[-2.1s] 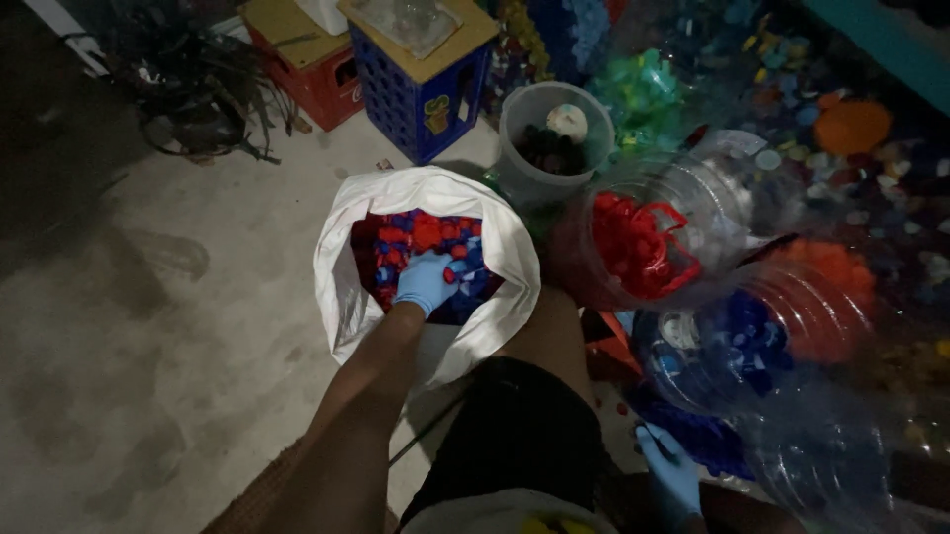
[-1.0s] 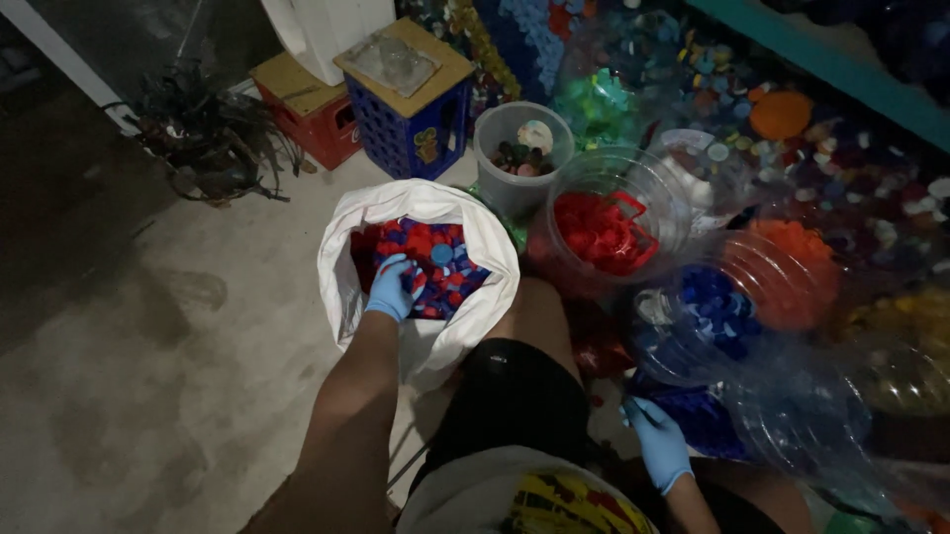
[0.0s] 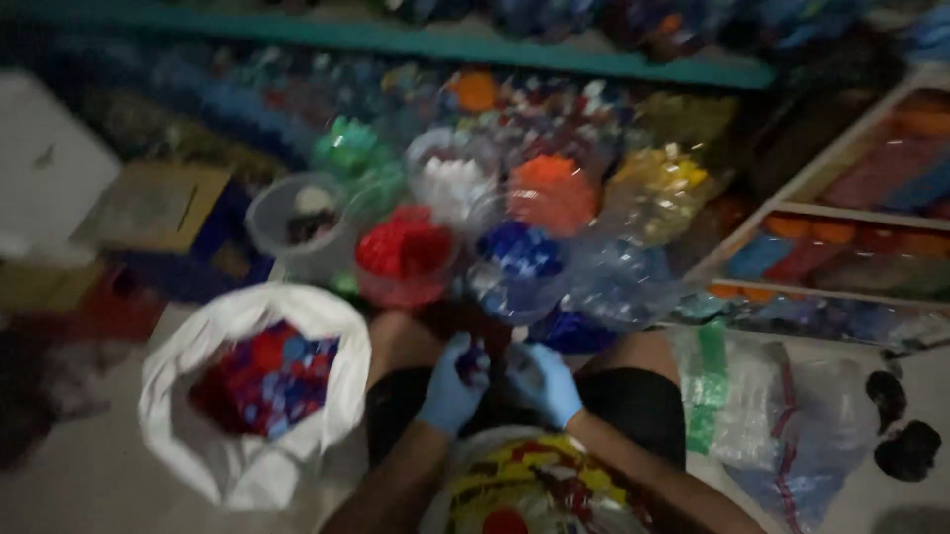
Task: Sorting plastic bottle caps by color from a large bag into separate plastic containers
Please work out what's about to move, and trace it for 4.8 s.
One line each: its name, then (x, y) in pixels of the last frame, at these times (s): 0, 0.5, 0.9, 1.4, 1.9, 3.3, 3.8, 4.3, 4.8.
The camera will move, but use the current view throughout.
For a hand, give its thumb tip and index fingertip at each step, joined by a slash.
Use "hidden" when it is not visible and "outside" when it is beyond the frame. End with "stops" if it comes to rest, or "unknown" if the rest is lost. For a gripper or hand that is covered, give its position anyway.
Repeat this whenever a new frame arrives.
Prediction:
handful of red and blue bottle caps: (473, 360) (509, 346) (504, 345) (503, 344) (506, 346) (504, 351) (509, 351) stops
left hand: (465, 335)/(462, 338) (500, 314)/(510, 327) (495, 315)/(505, 324) (498, 322)/(505, 324) (505, 322)/(509, 327) (508, 348)/(510, 329) (509, 332)/(510, 328) (517, 337)/(520, 328) (513, 330)/(523, 330)
right hand: (506, 365)/(512, 346) (508, 370)/(508, 349) (513, 356)/(512, 343) (516, 353)/(516, 342) (523, 345)/(520, 337) (422, 216)/(419, 202) (499, 297)/(497, 282) (516, 360)/(521, 333) (513, 359)/(513, 343)

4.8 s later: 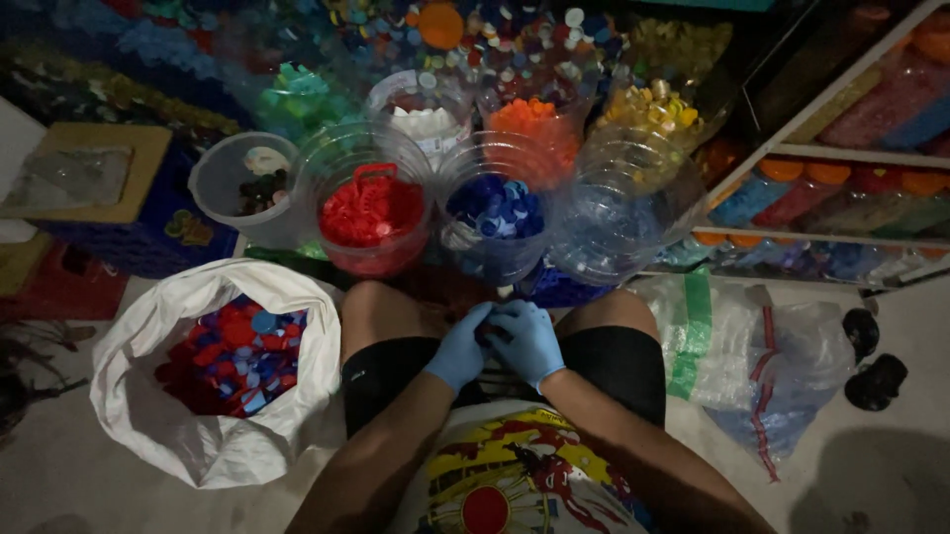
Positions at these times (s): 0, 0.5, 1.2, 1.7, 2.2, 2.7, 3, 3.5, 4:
dark blue bottle caps: hidden hidden hidden hidden hidden hidden hidden (501, 307) (520, 276)
left hand: (488, 306)/(499, 305) (498, 312)/(506, 301) (497, 336)/(485, 307) (499, 339)/(488, 310) (505, 327)/(503, 307) (497, 322)/(500, 307) (497, 307)/(502, 297) (487, 299)/(497, 297) (488, 300)/(495, 299)
right hand: (489, 337)/(488, 321) (501, 293)/(495, 281) (369, 170)/(363, 157) (383, 170)/(377, 147) (497, 317)/(492, 304) (487, 338)/(489, 303) (493, 332)/(495, 303) (495, 318)/(500, 292) (503, 282)/(514, 261)

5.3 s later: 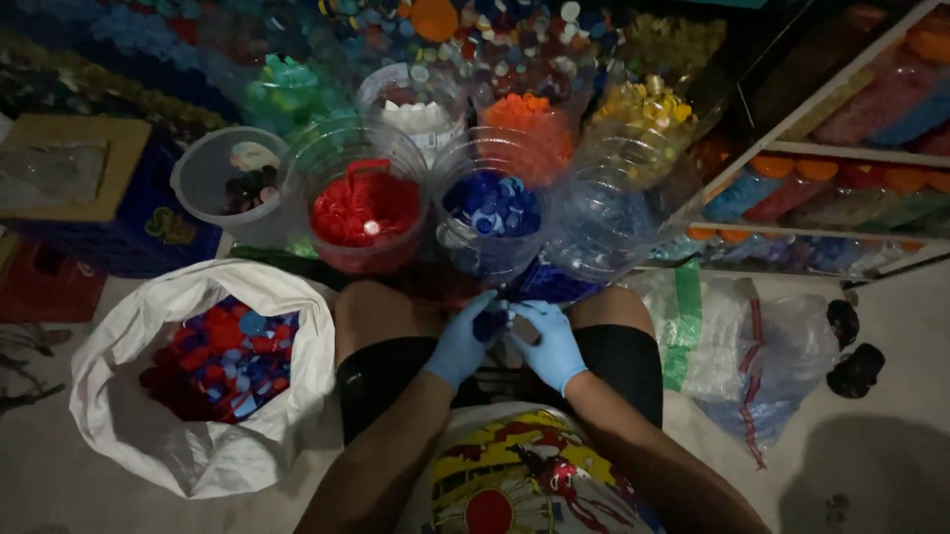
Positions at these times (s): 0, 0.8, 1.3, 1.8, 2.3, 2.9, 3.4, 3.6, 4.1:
dark blue bottle caps: hidden hidden (506, 313) (514, 198) (504, 158) hidden hidden hidden hidden
right hand: (509, 329)/(508, 305) (501, 333)/(498, 308) (505, 316)/(504, 298) (502, 206)/(505, 180) (495, 170)/(500, 146) (509, 313)/(507, 293) (483, 348)/(491, 328) (481, 347)/(492, 329) (488, 344)/(493, 323)

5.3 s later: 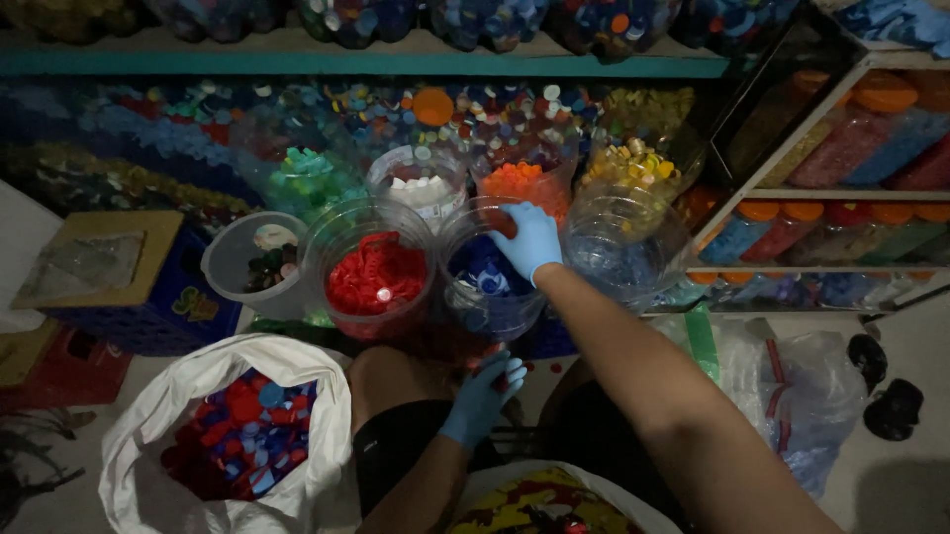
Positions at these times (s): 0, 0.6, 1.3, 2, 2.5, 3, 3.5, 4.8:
left hand: (502, 358)/(508, 352) (520, 375)/(518, 365) (537, 409)/(531, 385) (529, 392)/(531, 377) (516, 356)/(522, 349) (507, 357)/(516, 349) (512, 371)/(513, 363) (500, 360)/(508, 357)
right hand: (494, 234)/(502, 209) (495, 387)/(496, 372) (503, 383)/(503, 374) (525, 365)/(513, 354) (521, 361)/(513, 349) (521, 360)/(514, 351) (468, 305)/(462, 295) (522, 342)/(514, 328)

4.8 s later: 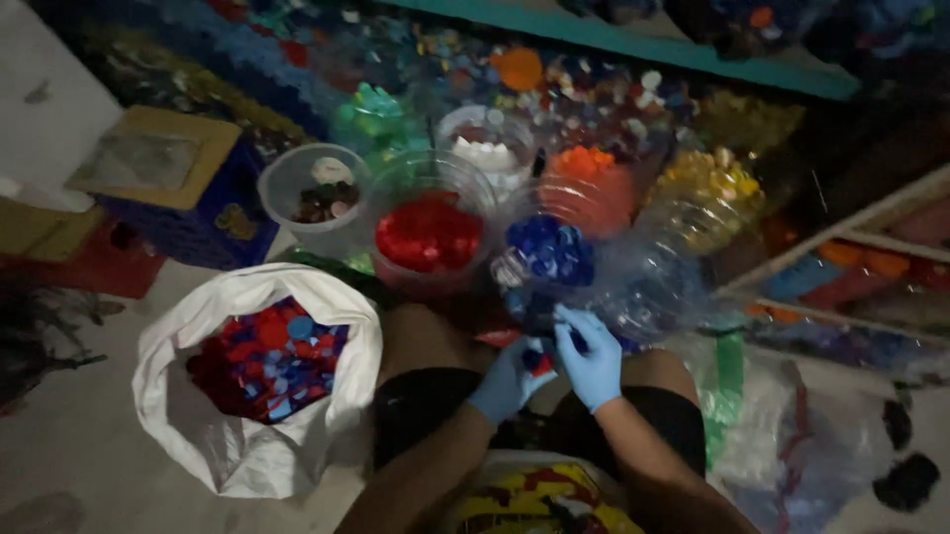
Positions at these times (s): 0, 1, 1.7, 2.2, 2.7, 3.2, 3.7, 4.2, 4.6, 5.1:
red bottle cap: hidden hidden (464, 249) (436, 201) hidden hidden hidden hidden hidden hidden
dark blue bottle cap: hidden hidden hidden hidden hidden hidden hidden (558, 336) (570, 232) hidden
left hand: (527, 337)/(535, 336) (520, 320)/(546, 333) (521, 336)/(531, 327) (551, 364)/(548, 342) (528, 333)/(545, 329) (514, 318)/(540, 330) (529, 321)/(554, 335) (526, 326)/(546, 337) stops
right hand: (559, 325)/(555, 310) (550, 363)/(552, 351) (460, 261)/(469, 246) (432, 210)/(440, 196) (508, 299)/(510, 278) (548, 376)/(548, 354) (538, 366)/(546, 343) (555, 350)/(562, 328) (558, 239)/(568, 213) (550, 215)/(564, 194)

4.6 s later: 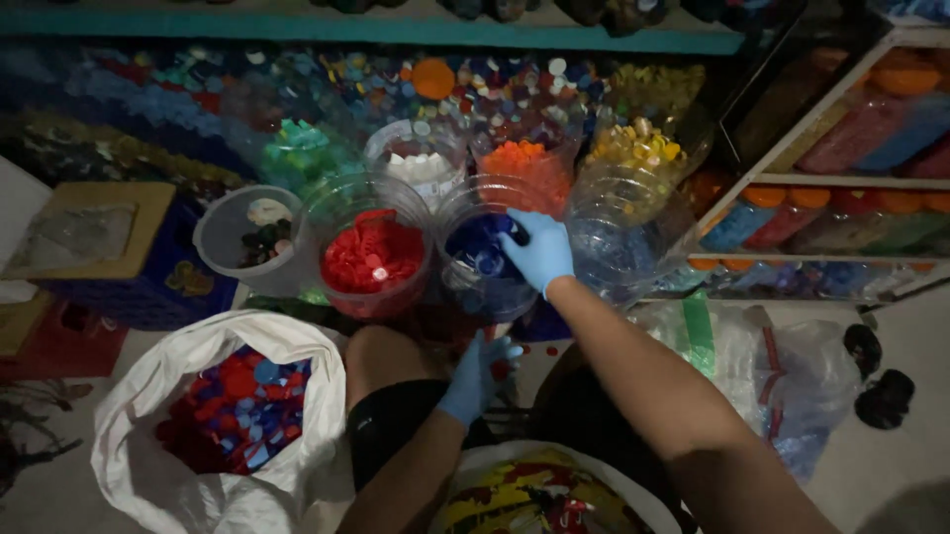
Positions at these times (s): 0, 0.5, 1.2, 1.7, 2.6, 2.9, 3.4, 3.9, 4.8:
red bottle cap: hidden hidden hidden hidden (393, 252) (373, 229) hidden hidden hidden
left hand: (483, 330)/(506, 336) (486, 326)/(509, 335) (490, 327)/(519, 335) (495, 325)/(524, 333) (504, 338)/(520, 344) (517, 342)/(520, 346) (508, 349)/(509, 350) (366, 380)/(354, 401) (303, 420)/(263, 403)
right hand: (503, 238)/(508, 212) (494, 216)/(505, 194) (522, 376)/(526, 355) (508, 378)/(509, 349) (386, 267)/(385, 239) (366, 239)/(367, 217) (427, 305)/(421, 288) (517, 359)/(507, 350) (511, 367)/(509, 365)

